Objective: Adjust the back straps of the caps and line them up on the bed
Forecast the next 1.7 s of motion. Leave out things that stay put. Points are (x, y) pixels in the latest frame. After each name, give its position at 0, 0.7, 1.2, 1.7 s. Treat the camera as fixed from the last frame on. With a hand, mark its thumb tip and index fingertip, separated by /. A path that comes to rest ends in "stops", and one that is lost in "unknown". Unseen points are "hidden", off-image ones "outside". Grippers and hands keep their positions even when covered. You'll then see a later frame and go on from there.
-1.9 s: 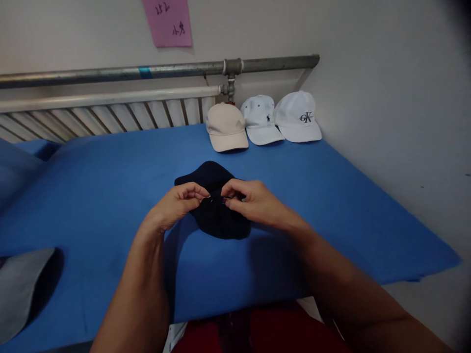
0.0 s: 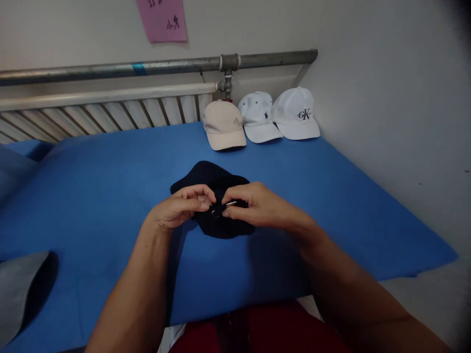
right hand: (227, 212)/(224, 214) (228, 207)/(229, 210) (228, 202)/(229, 205) (232, 198)/(230, 197)

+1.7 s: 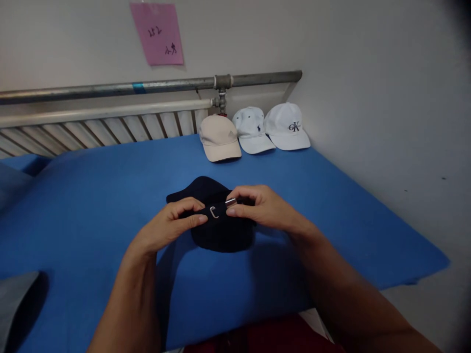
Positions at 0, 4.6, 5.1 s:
dark navy baseball cap: (213, 214) (214, 223) (214, 223)
right hand: (227, 210)/(225, 209) (241, 185)/(242, 192) (242, 186)/(243, 192)

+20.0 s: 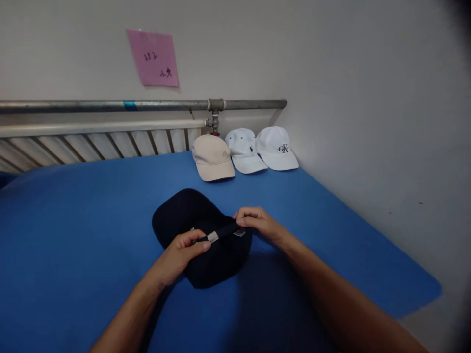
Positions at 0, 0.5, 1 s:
left hand: (212, 244)/(211, 248) (199, 257)/(209, 247) (198, 259)/(208, 248)

